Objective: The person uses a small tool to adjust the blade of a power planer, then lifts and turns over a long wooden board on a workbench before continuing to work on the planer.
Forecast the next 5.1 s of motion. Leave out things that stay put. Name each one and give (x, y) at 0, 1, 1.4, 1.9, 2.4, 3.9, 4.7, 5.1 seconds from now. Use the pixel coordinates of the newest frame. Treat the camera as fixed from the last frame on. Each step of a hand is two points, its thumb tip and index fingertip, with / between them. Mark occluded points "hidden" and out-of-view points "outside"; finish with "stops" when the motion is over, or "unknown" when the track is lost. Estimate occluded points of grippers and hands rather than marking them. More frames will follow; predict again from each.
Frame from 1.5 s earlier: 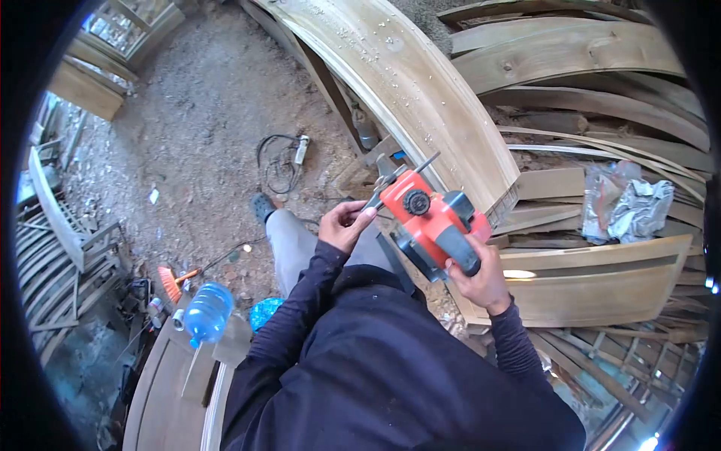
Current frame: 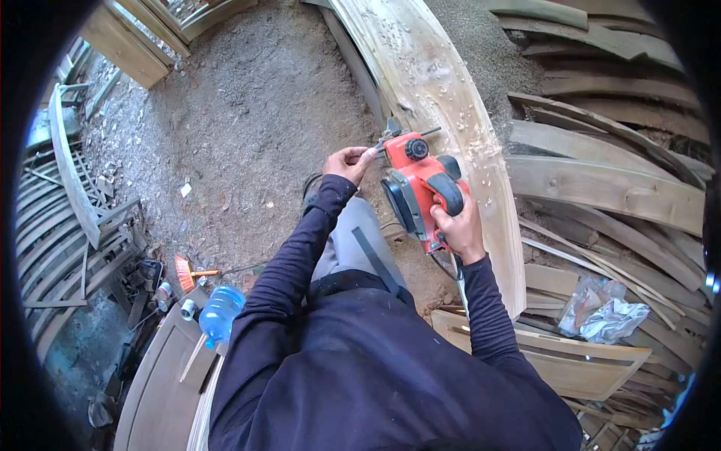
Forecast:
red electric power planer: (420, 189) (341, 27) outside outside outside (230, 119) (308, 371) (386, 386)
left hand: (374, 149)/(367, 149) (305, 18)/(302, 26) outside outside outside (206, 107)/(212, 105) (276, 337)/(276, 325) (369, 359)/(367, 350)
right hand: (437, 205)/(439, 198) (347, 17)/(354, 15) outside outside outside (214, 149)/(231, 129) (308, 401)/(319, 388) (387, 408)/(397, 399)

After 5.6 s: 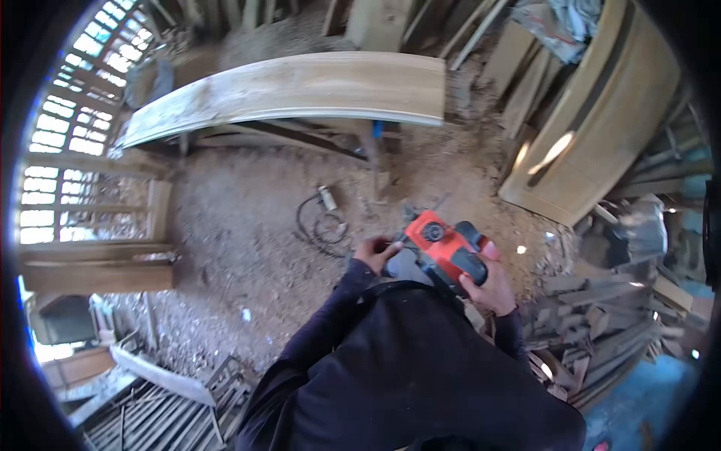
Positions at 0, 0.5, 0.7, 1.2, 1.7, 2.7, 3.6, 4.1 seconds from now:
red electric power planer: (446, 249) (486, 179) (494, 151) (460, 132) (380, 116) (224, 122) (163, 140) (146, 147)
left hand: (399, 241)/(396, 237) (436, 186)/(429, 186) (448, 170)/(441, 173) (418, 160)/(414, 164) (335, 143)/(337, 150) (207, 140)/(214, 147) (159, 154)/(165, 159) (144, 159)/(149, 163)
right hand: (465, 273)/(471, 253) (516, 195)/(512, 167) (529, 152)/(517, 139) (488, 123)/(482, 110) (396, 112)/(388, 99) (217, 113)/(219, 113) (154, 136)/(156, 133) (138, 145)/(140, 141)

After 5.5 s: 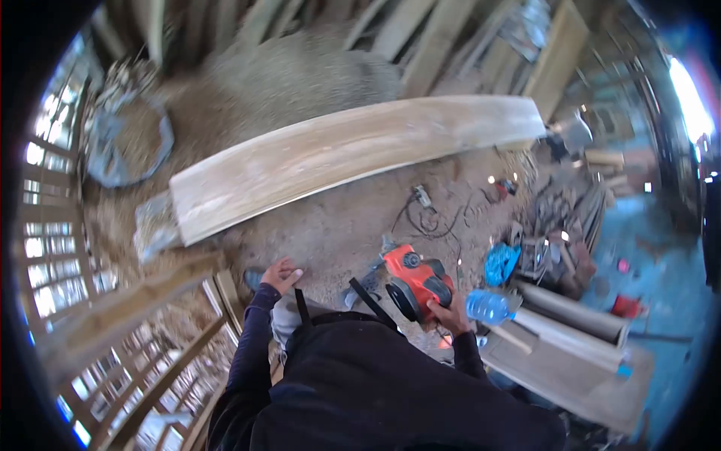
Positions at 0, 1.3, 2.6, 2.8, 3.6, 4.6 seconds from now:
red electric power planer: (418, 283) (549, 234) (479, 230) (489, 223) (495, 224) (495, 224)
long pale wooden board: (349, 143) (349, 143) (349, 143) (349, 143) (349, 143) (485, 145)
left hand: (300, 271)/(290, 256) (510, 145)/(515, 118) (503, 134)/(512, 113) (506, 135)/(517, 116) (517, 158)/(512, 141) (482, 164)/(468, 162)
right hand: (430, 301)/(436, 284) (545, 244)/(546, 241) (475, 227)/(479, 230) (480, 225)/(486, 222) (546, 146)/(549, 141) (549, 162)/(544, 162)

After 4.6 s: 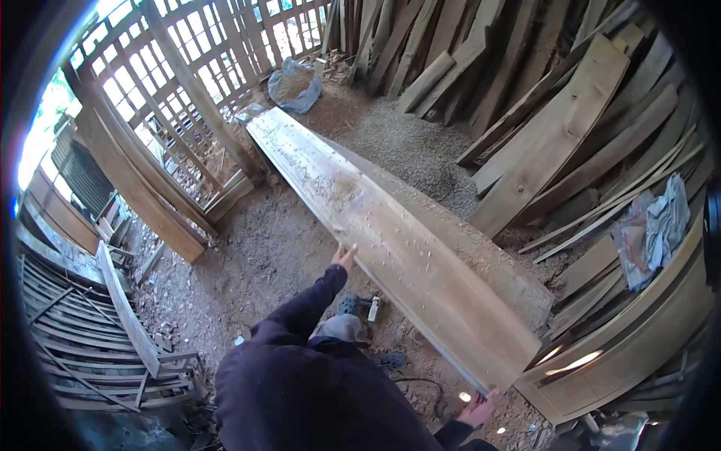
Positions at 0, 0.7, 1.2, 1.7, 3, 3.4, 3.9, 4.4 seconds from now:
long pale wooden board: (366, 220) (367, 223) (312, 242) (300, 225) (330, 184) (321, 163) (341, 165) (350, 158)
left hand: (355, 242)/(352, 233) (348, 251)/(339, 245) (289, 378)/(301, 382) (223, 325)/(225, 315) (277, 191)/(270, 195) (280, 174)/(276, 174) (295, 173)/(289, 174) (312, 157)/(296, 161)
right hand: (494, 393)/(492, 390) (442, 431)/(451, 427) (323, 421)/(332, 414) (286, 369)/(300, 363) (303, 179)/(307, 178) (394, 167)/(405, 162) (418, 182)/(428, 174) (430, 187)/(442, 190)

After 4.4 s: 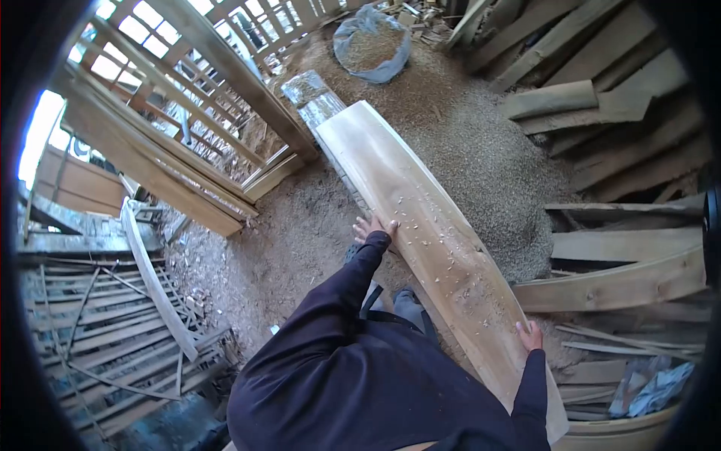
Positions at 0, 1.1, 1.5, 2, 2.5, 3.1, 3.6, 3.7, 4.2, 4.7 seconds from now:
long pale wooden board: (448, 257) (416, 270) (396, 280) (436, 286) (432, 288) (427, 258) (435, 266) (437, 259) (430, 252) (458, 311)
left hand: (397, 221)/(371, 211) (416, 244)/(414, 252) (368, 260)/(366, 266) (401, 277)/(406, 280) (382, 265)/(383, 269) (375, 236)/(377, 242) (388, 253)/(389, 258) (388, 250)/(389, 255) (377, 233)/(380, 237) (383, 222)/(388, 223)
right hand: (516, 323)/(525, 323) (445, 349)/(468, 356) (461, 404)/(464, 399) (462, 410)/(463, 401) (464, 413)/(463, 403) (469, 376)/(468, 373) (472, 386)/(465, 382) (470, 385)/(464, 380) (472, 373)/(471, 369) (465, 381)/(466, 381)

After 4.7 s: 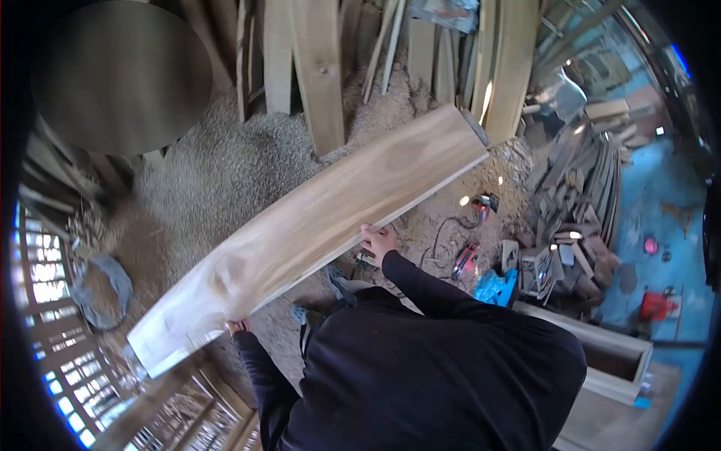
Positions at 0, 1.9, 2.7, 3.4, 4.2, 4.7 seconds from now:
red electric power planer: (465, 262) (465, 262) (465, 259) (513, 279) (519, 190) (521, 151)
long pale wooden board: (276, 246) (336, 195) stops
left hand: (221, 309)/(224, 302) (418, 326)/(409, 330) (448, 325)/(434, 320) (435, 339)/(430, 340) (490, 219)/(487, 220) (503, 179)/(501, 182)
right hand: (363, 225)/(367, 222) (482, 323)/(478, 324) (458, 256)/(463, 257) (518, 289)/(515, 284) (544, 188)/(535, 179) (542, 143)/(534, 139)

